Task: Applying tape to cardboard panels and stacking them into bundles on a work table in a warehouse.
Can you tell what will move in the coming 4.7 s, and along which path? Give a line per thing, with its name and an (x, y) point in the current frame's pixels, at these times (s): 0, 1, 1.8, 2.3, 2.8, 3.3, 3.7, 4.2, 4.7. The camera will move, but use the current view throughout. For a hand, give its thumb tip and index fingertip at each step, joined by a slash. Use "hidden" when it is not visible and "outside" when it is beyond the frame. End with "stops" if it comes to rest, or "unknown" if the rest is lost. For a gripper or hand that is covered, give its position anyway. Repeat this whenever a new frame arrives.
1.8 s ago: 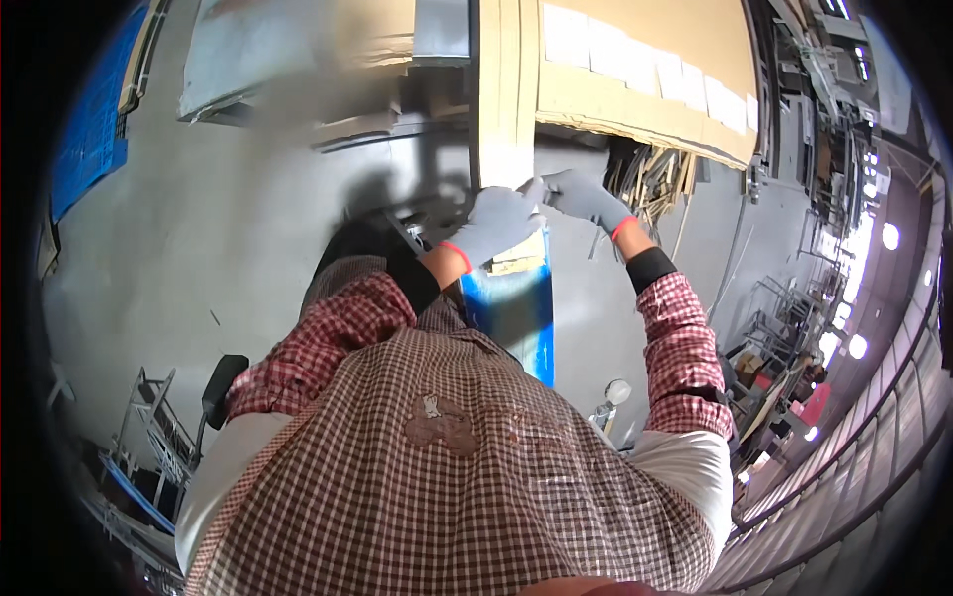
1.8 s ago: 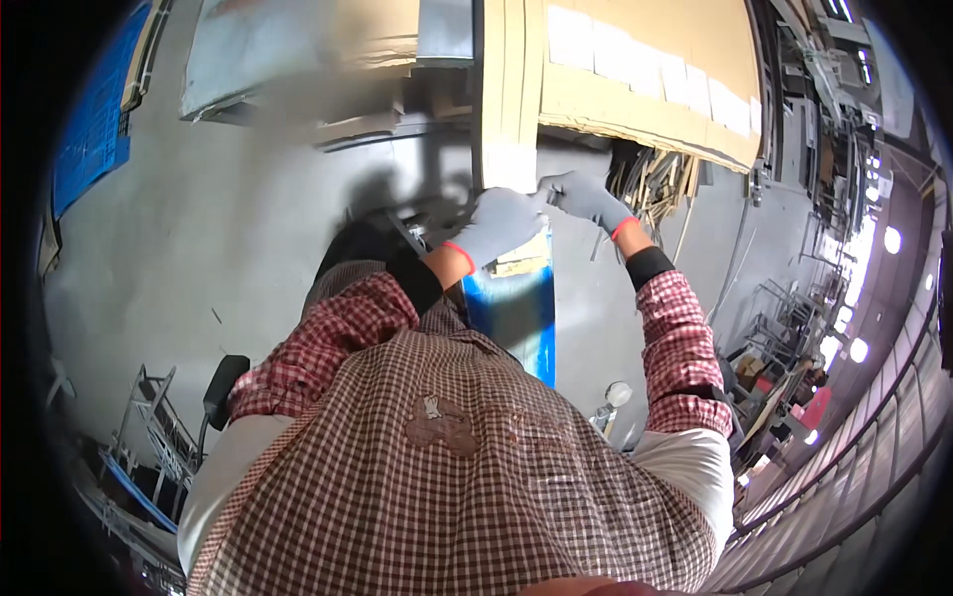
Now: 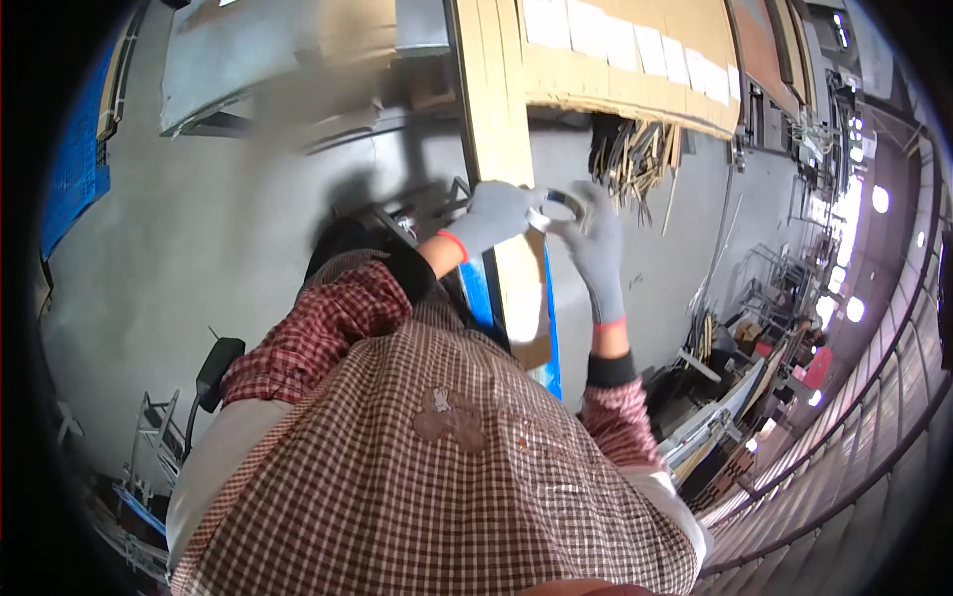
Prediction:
white tape roll: (558, 210) (502, 236) (452, 197) (555, 207) (552, 185) (565, 258) (548, 175) (554, 180) (552, 181)
long cardboard panel bundle: (499, 142) (499, 142) (500, 171) (500, 160) (503, 166) (514, 233) (515, 270) (511, 269) (518, 292)
left hand: (528, 213)/(532, 200) (491, 254)/(488, 203) (454, 204)/(454, 208) (527, 209)/(530, 197) (529, 212)/(531, 192) (514, 282)/(492, 225) (504, 268)/(487, 229) (483, 230)/(450, 194) (490, 247)/(483, 227)
right hand: (569, 204)/(597, 191) (514, 261)/(479, 244) (491, 203)/(531, 161) (562, 209)/(586, 183) (548, 187)/(548, 188) (553, 260)/(548, 249) (537, 198)/(537, 195) (559, 201)/(540, 192) (543, 203)/(535, 197)

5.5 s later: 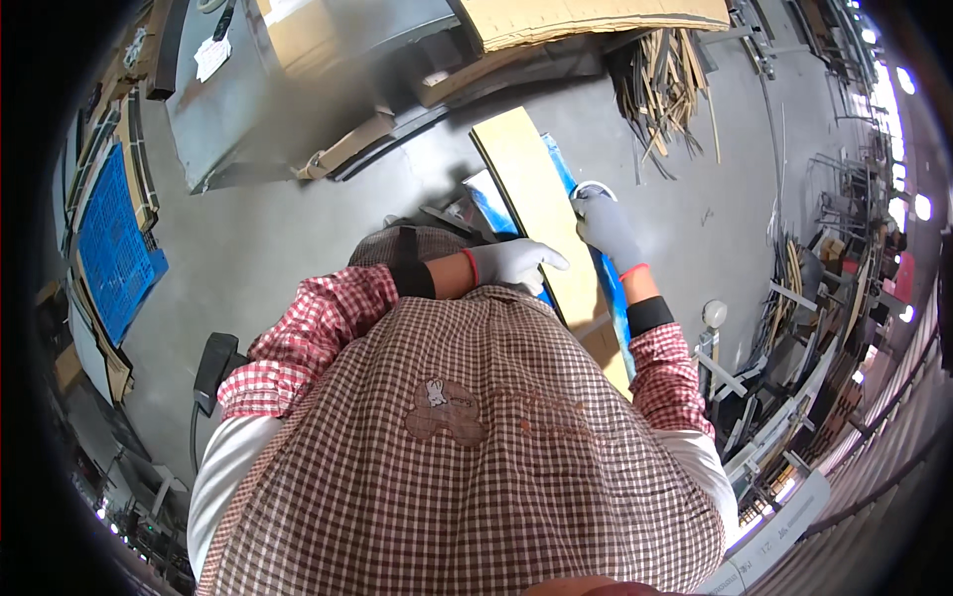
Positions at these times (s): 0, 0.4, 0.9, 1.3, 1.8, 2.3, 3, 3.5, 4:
white tape roll: (593, 195) (587, 195) (578, 145) (489, 179) (545, 112) (553, 126) (557, 119) (527, 114) (626, 144)
long cardboard panel bundle: (558, 250) (556, 246) (547, 227) (547, 227) (568, 230) (556, 249) (547, 208) (539, 209) (427, 51)
left hand: (564, 265)/(558, 273) (543, 266)/(544, 270) (511, 203)/(489, 163) (472, 199)/(464, 158) (498, 188)/(497, 187) (533, 147)/(538, 135) (551, 142)/(550, 124) (479, 115)/(476, 113) outside
right hand: (583, 218)/(571, 206) (582, 220)/(566, 205) (586, 167)/(571, 150) (515, 185)/(483, 173) (535, 120)/(537, 110) (494, 158)/(513, 122) (552, 127)/(544, 126) (527, 113)/(531, 110) (630, 134)/(625, 124)

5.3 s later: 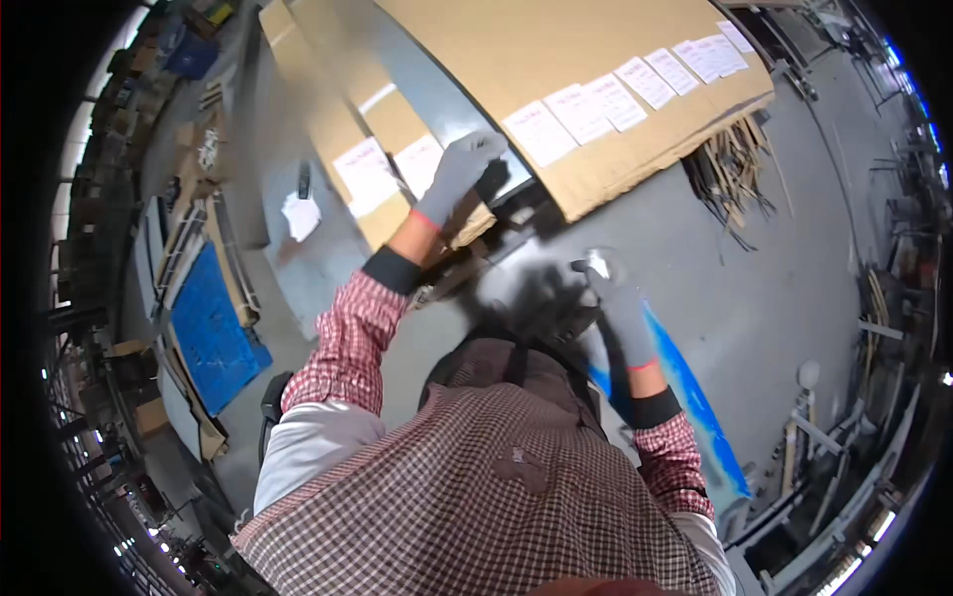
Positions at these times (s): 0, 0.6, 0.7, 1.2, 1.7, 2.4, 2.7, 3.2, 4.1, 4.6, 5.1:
white tape roll: (600, 268) (662, 274) (661, 271) (697, 239) (651, 309) (643, 228) (573, 300) (644, 252) (640, 319) (660, 250) (670, 245)
long cardboard panel bundle: (484, 77) (522, 112) (519, 111) (565, 182) (577, 201) (591, 214) (580, 195) (581, 202) (597, 245) (618, 231) (600, 231)
left hand: (509, 143)/(511, 143) (552, 171)/(555, 168) (551, 172)/(554, 169) (617, 271)/(621, 266) (636, 332)/(619, 307) (600, 294)/(601, 292) (581, 301)/(583, 290) (650, 270)/(644, 254) (641, 326)/(611, 269) (609, 303)/(609, 305) (659, 261)/(657, 247)
right hand: (582, 267)/(580, 255) (653, 282)/(660, 277) (652, 281)/(659, 275) (690, 237)/(687, 232) (665, 323)/(642, 315) (632, 246)/(634, 228) (618, 299)/(638, 246) (655, 265)/(646, 247) (666, 333)/(631, 326) (632, 256)/(627, 252) (637, 288)/(643, 252)

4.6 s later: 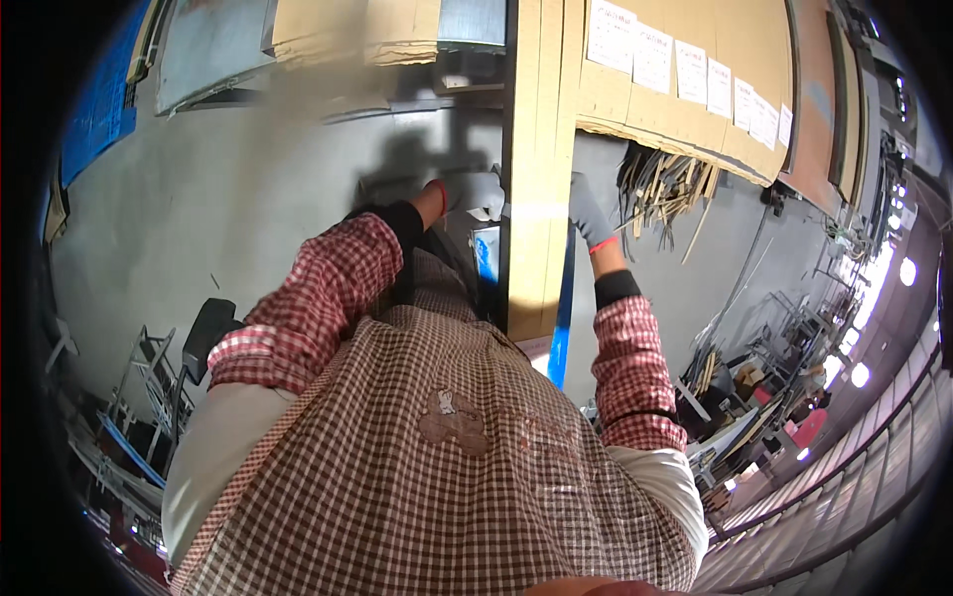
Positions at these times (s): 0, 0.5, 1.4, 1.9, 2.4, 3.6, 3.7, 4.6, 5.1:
white tape roll: (572, 201) (592, 206) (579, 261) (587, 192) (444, 189) (567, 240) (565, 243) (489, 206) (594, 211)
long cardboard panel bundle: (541, 156) (532, 145) (536, 167) (536, 169) (534, 156) (533, 283) (534, 286) (535, 281) (537, 296)
left hand: (485, 217)/(484, 219) (572, 213)/(577, 198) (516, 276)/(500, 219) (468, 193)/(469, 175) (464, 204)/(467, 194) (527, 252)/(492, 204) (530, 249)/(497, 204) (493, 222)/(490, 221) (575, 223)/(576, 208)
right hand: (540, 188)/(537, 181) (535, 226)/(561, 194) (576, 273)/(571, 268) (571, 193)/(561, 182) (508, 224)/(569, 180) (570, 252)/(572, 249) (569, 252)/(571, 249) (563, 194)/(586, 173) (559, 240)/(581, 209)

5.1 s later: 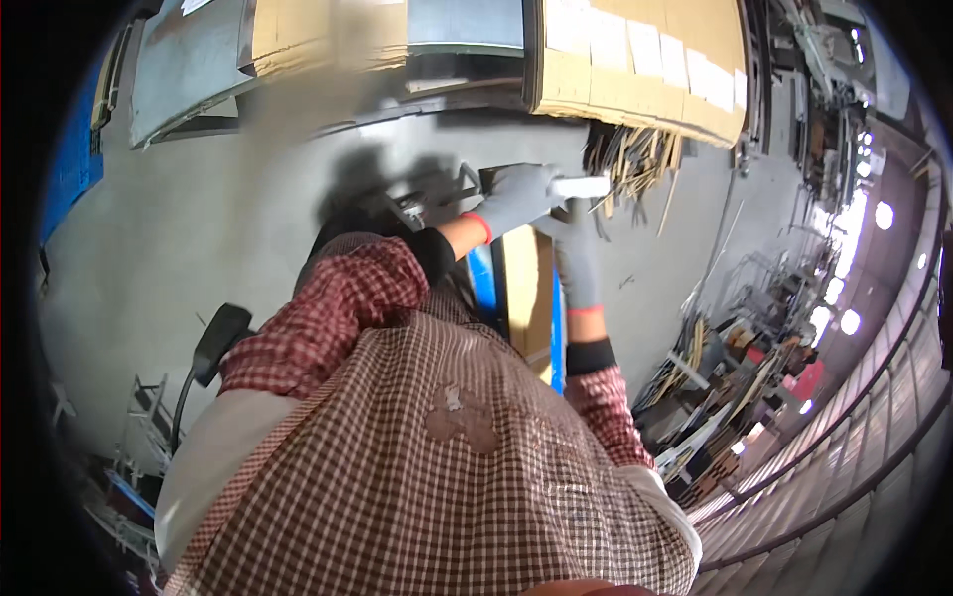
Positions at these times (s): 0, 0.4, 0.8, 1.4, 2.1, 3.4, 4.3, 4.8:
white tape roll: (578, 188) (570, 185) (579, 161) (535, 284) hidden (648, 79) (628, 180) (588, 188)
long cardboard panel bundle: (527, 279) (528, 267) (513, 256) outside outside outside stops
long cardboard panel bundle: (566, 48) (566, 48) (566, 48) hidden hidden outside (577, 87) (546, 101)
left hand: (560, 201)/(560, 186) (555, 200)/(559, 175) (513, 168)/(501, 136) unknown
right hand: (546, 217)/(564, 187) (563, 186)/(559, 175) (567, 166)/(572, 166) (507, 303)/(507, 253) outside (617, 87)/(618, 72) (601, 216)/(589, 195) (588, 190)/(581, 181)

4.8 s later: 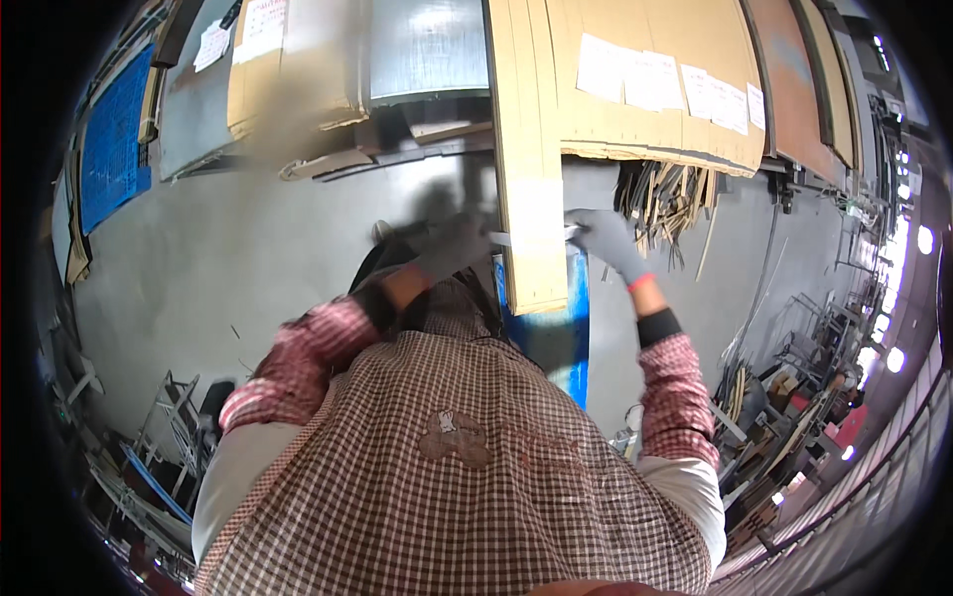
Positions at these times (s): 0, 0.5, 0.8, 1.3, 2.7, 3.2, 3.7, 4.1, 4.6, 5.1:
white tape roll: (576, 229) (465, 219) (586, 247) (578, 222) (480, 226) (567, 230) (580, 199) (525, 283) (564, 253) (592, 232)
long cardboard panel bundle: (529, 142) (526, 138) (533, 152) (535, 144) (544, 194) (539, 181) (536, 194) (531, 195) (548, 208) (535, 191)
left hand: (484, 239)/(483, 216) (491, 236)/(495, 222) (569, 250)/(573, 231) (564, 254)/(564, 218) (490, 234)/(493, 226) (560, 245)/(564, 231) (532, 191)/(518, 170) (523, 282)/(524, 218) (501, 251)/(493, 243) (567, 252)/(577, 238)
right hand: (575, 231)/(569, 222) (520, 261)/(571, 218) (566, 267)/(582, 236) (583, 225)/(576, 222) (516, 261)/(569, 213) (558, 259)/(569, 238) (578, 202)/(577, 195) (529, 311)/(499, 281) (552, 222)/(548, 208) (541, 263)/(563, 230)

